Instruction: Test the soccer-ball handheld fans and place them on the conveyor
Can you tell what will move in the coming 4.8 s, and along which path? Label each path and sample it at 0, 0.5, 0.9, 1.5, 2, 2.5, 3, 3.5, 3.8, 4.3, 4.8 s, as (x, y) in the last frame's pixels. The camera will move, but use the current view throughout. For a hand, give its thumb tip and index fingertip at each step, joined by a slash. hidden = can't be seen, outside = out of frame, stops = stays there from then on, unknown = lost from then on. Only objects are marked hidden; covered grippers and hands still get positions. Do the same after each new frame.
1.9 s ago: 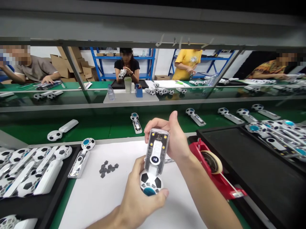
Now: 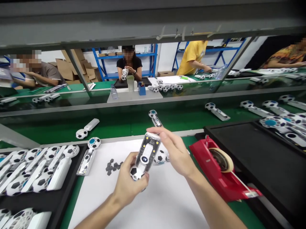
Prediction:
soccer-ball handheld fan: (145, 157) (144, 158) (138, 145) (143, 158) (141, 161) (137, 183) (147, 191) (141, 197) (142, 219) outside outside
left hand: (147, 174)/(144, 161) (147, 175)/(144, 162) (146, 168)/(139, 161) (155, 170)/(145, 155) (159, 175)/(145, 161) (146, 176)/(144, 187) (149, 186)/(148, 180) (142, 193)/(139, 179) (143, 223)/(143, 188) outside/(161, 218) unknown
right hand: (160, 131)/(149, 131) (156, 134)/(146, 132) (145, 150)/(130, 141) (142, 135)/(134, 134) (136, 136)/(131, 143) (132, 177)/(125, 177) (149, 216)/(145, 219) (144, 224)/(148, 185) outside/(147, 195) outside/(149, 218) outside

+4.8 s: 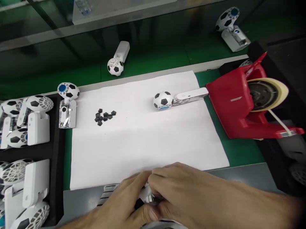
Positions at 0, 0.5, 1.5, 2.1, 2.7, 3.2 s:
soccer-ball handheld fan: (148, 196) (145, 202) (177, 120) (134, 118) (128, 121) (138, 103)
right hand: (155, 207)/(166, 212) (161, 212)/(171, 220) (232, 103)/(195, 98) (139, 136)/(141, 120) (132, 136)/(121, 117) (150, 119)/(135, 93)

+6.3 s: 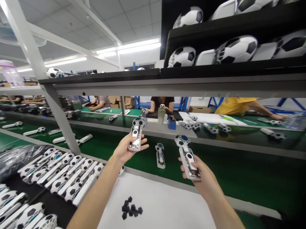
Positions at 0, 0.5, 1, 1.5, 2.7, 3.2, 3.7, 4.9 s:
soccer-ball handheld fan: (187, 157) (177, 167) (180, 164) (179, 164) hidden (173, 155) (165, 153) (165, 153)
soccer-ball handheld fan: (137, 134) (149, 158) (154, 160) (153, 159) hidden (141, 147) stops
soccer-ball handheld fan: (62, 139) (62, 139) (62, 139) (62, 139) (62, 139) (62, 139) (62, 139) (88, 137)
left hand: (137, 137)/(139, 133) (157, 175)/(155, 161) (161, 179)/(161, 165) (160, 173)/(162, 163) unknown
right hand: (188, 162)/(185, 154) (177, 180)/(178, 158) (178, 177)/(179, 156) (178, 173)/(179, 155) unknown

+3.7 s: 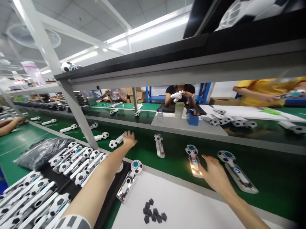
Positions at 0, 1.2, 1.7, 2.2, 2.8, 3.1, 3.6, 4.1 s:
soccer-ball handheld fan: (118, 141) hidden hidden (230, 179) (222, 172) (219, 170) stops
soccer-ball handheld fan: (99, 137) (106, 135) (133, 126) (194, 168) (200, 163) (196, 160) (197, 162) (198, 162)
left hand: (140, 138)/(137, 135) (112, 133)/(111, 132) (137, 127)/(138, 126) (185, 185)/(179, 151) (195, 185)/(191, 165) (195, 190)/(188, 163) (193, 181)/(189, 165) (195, 181)/(191, 165)

